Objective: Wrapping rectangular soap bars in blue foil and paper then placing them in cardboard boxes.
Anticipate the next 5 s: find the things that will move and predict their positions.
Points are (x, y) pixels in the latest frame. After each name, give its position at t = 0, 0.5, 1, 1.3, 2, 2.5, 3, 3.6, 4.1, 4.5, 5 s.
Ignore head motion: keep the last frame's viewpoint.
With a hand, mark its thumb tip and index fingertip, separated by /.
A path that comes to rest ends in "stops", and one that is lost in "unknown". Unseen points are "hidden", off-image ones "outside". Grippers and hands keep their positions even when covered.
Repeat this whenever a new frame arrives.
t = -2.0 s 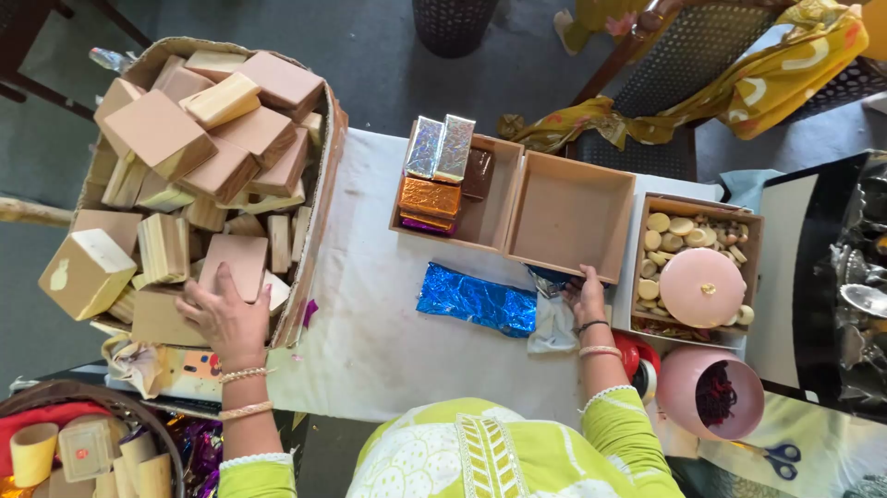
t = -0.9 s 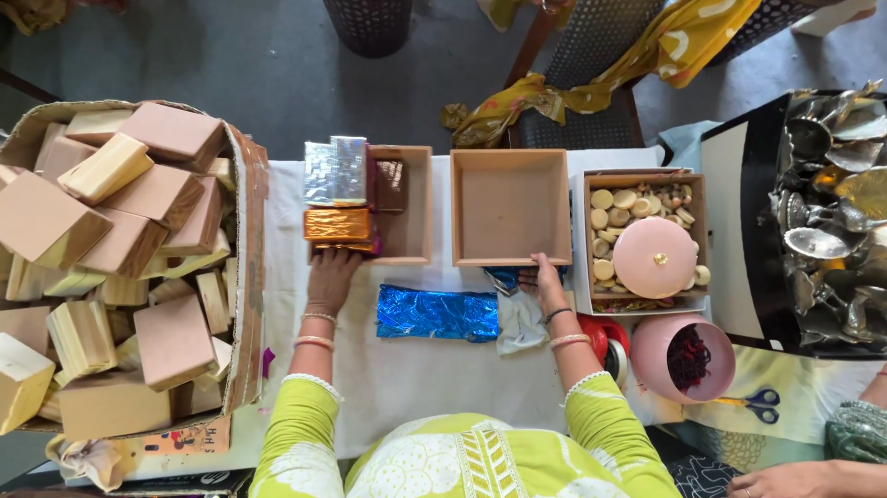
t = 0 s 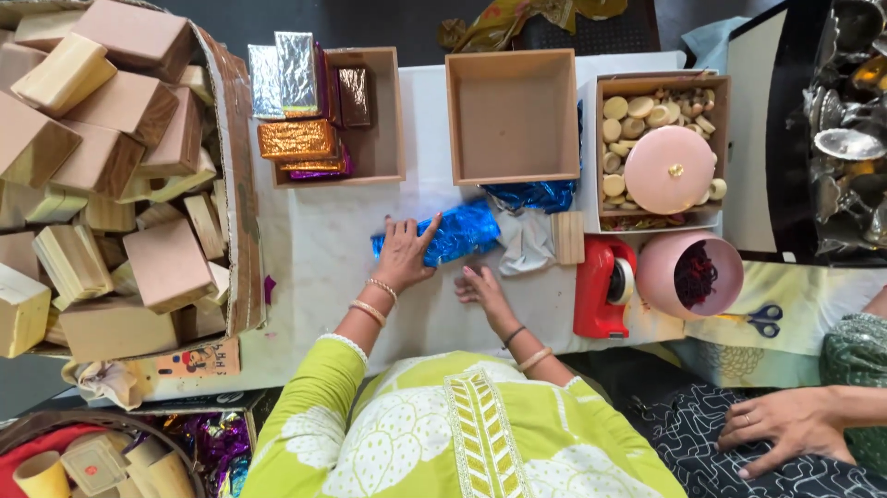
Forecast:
bar in blue foil wrapper: (439, 234) (437, 248) (436, 244) (427, 232) (418, 232) stops
left hand: (434, 271)/(439, 212) (441, 275)/(429, 237) (447, 281)/(435, 242) (411, 276)/(426, 242) (410, 254)/(421, 233) (417, 261)/(418, 240) (411, 262)/(418, 248) stops
right hand: (468, 269)/(466, 267) (449, 246)/(455, 235) (460, 252)/(458, 246) (445, 270)/(449, 251) (443, 255)/(441, 234) (444, 250)/(445, 245) (440, 256)/(430, 239) (558, 278)/(565, 271) (624, 310)/(626, 307) (616, 311)/(620, 308) (620, 322)/(629, 319)

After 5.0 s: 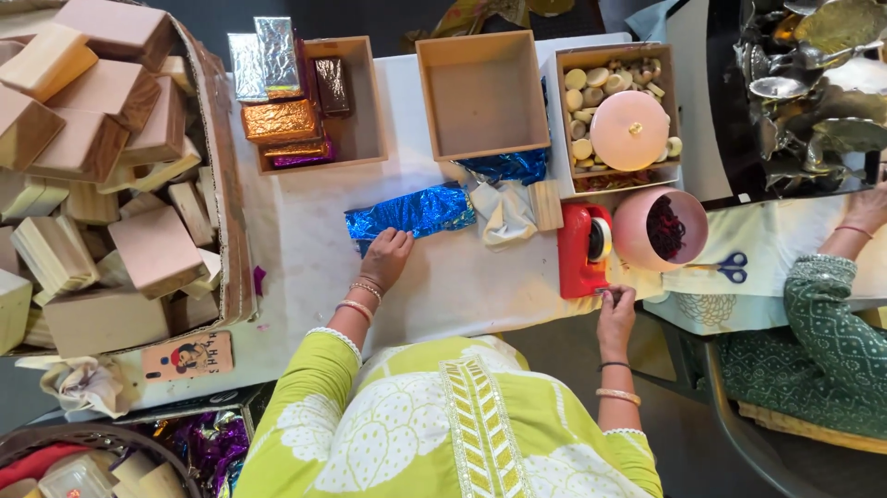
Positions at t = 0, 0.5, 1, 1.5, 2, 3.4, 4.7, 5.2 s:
bar in blue foil wrapper: (410, 217) (408, 218) (409, 221) (409, 222) (409, 221) (409, 219) (437, 207) (439, 204)
left hand: (407, 244)/(410, 236) (406, 245)/(408, 239) (406, 246)/(409, 240) (410, 248)/(410, 244) (409, 249)/(410, 242) (419, 250)/(422, 197) (434, 201)/(427, 187) (438, 194)/(430, 182)
right hand: (607, 291)/(615, 287) (602, 298)/(609, 298) (551, 309)/(557, 310) (427, 234)/(436, 229) (421, 233)/(431, 225) (443, 246)/(441, 247) (443, 211)/(450, 185) (453, 200)/(466, 177)

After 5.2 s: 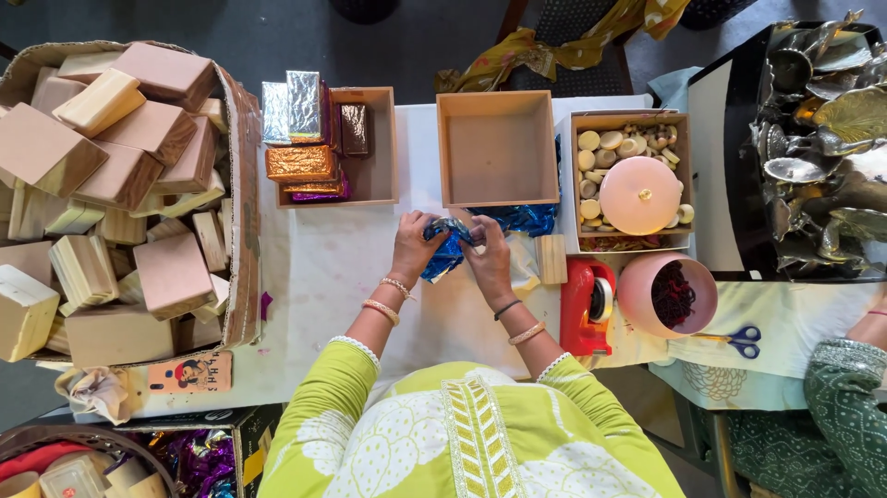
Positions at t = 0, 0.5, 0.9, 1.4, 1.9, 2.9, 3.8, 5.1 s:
left hand: (446, 233)/(440, 221) (448, 231)/(440, 223) (446, 230)/(437, 227) (439, 229)/(435, 226) (426, 214)/(418, 207) (436, 247)/(436, 238) (448, 266)/(448, 240) (449, 267)/(451, 236)
right hand: (459, 241)/(473, 220) (456, 241)/(478, 220) (454, 244)/(466, 227) (463, 247)/(462, 230) (462, 245)/(447, 230) (456, 245)/(445, 233) (458, 229)/(458, 212) (465, 250)/(469, 241)

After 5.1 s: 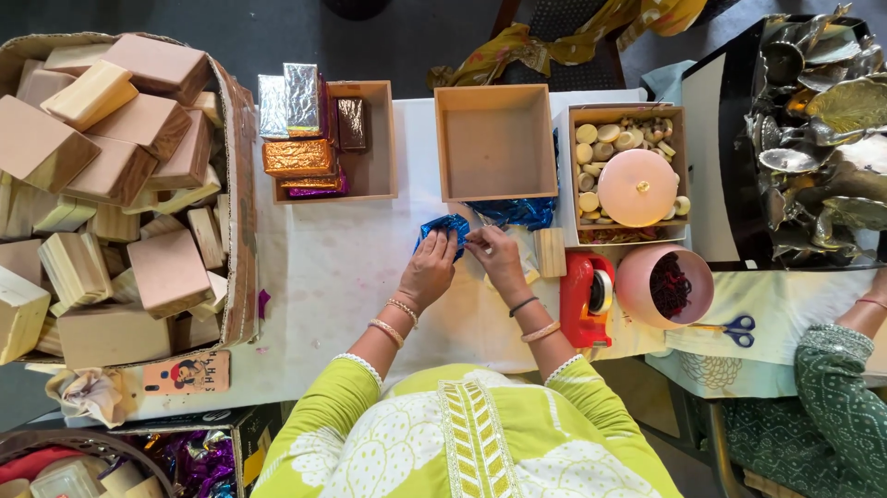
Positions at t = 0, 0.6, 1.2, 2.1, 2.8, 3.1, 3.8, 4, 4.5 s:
left hand: (449, 261)/(451, 231) (449, 257)/(453, 228) (446, 255)/(452, 227) (446, 253)/(449, 228) (433, 227)/(433, 215) (438, 224)/(434, 219) (436, 227)/(436, 225) (440, 229)/(433, 218) (437, 240)/(437, 235)
right hand: (465, 245)/(469, 236) (485, 263)/(490, 260) (584, 243)/(587, 241) (461, 230)/(462, 210) (449, 224)/(454, 216) (451, 222)/(453, 215) (453, 220)/(452, 208) (445, 228)/(448, 209) (453, 235)/(453, 232)

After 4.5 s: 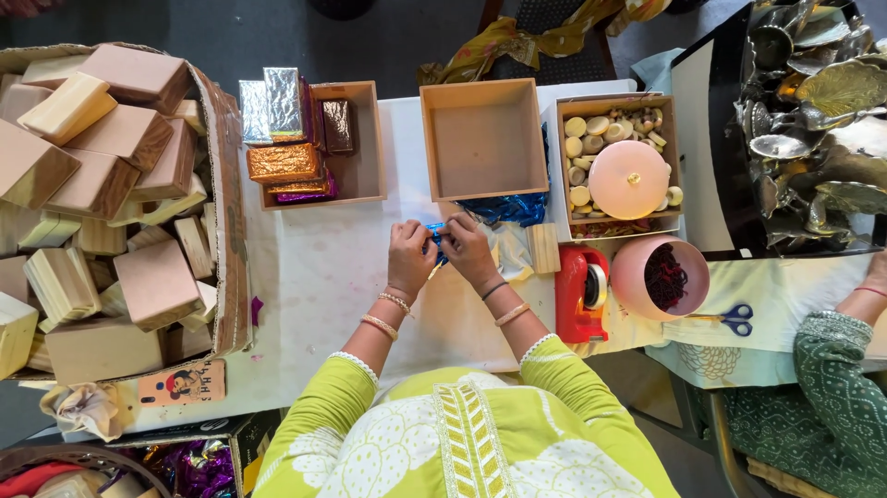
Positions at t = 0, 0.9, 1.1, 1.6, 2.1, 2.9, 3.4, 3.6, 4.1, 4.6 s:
left hand: (429, 240)/(429, 235) (426, 259)/(436, 226) (429, 257)/(439, 227) (428, 251)/(444, 227) (429, 253)/(448, 227) (429, 253)/(449, 226) (428, 253)/(449, 226) (428, 253)/(448, 226) (428, 256)/(447, 229) (427, 256)/(440, 232)
right hand: (445, 234)/(445, 232) (453, 244)/(446, 228) (457, 244)/(451, 229) (550, 272)/(552, 261) (620, 324)/(619, 320) (617, 315)/(621, 316) (611, 326)/(621, 322) (611, 328)/(619, 330) (605, 334)/(606, 334) (498, 279)/(502, 278)

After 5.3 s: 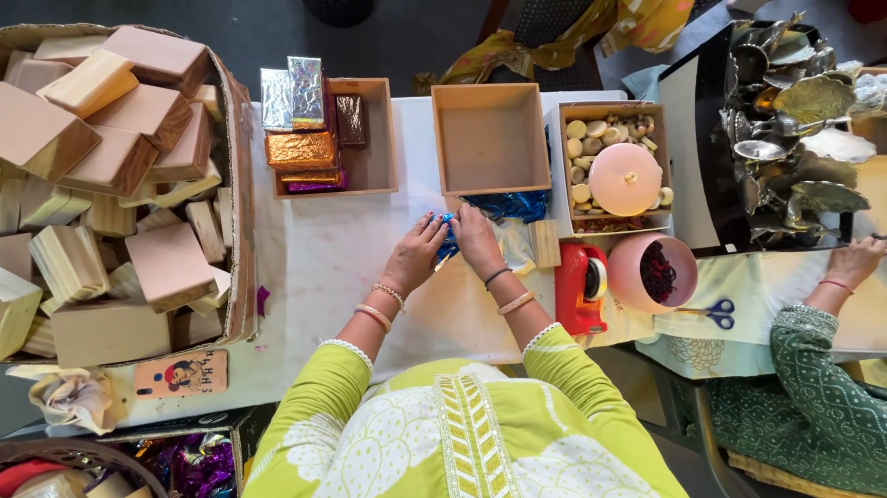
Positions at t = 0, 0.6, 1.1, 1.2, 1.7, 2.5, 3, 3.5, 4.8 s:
bar in blue foil wrapper: (446, 237) (452, 231) (456, 228) (457, 225) (457, 219) (447, 227) (451, 225) stops
left hand: (435, 250)/(446, 225) (436, 250)/(446, 226) (445, 244)/(449, 213) (458, 243)/(461, 206) (442, 221)/(431, 191) (437, 242)/(434, 209) (433, 231)/(430, 209) (447, 230)/(426, 201) (446, 232)/(443, 207)
right hand: (452, 220)/(459, 217) (457, 226)/(472, 212) (475, 234)/(486, 225) (477, 246)/(486, 239) (446, 289)/(438, 274) (453, 241)/(452, 207) (452, 237)/(457, 208) (452, 238)/(456, 211) (471, 219)/(490, 198)

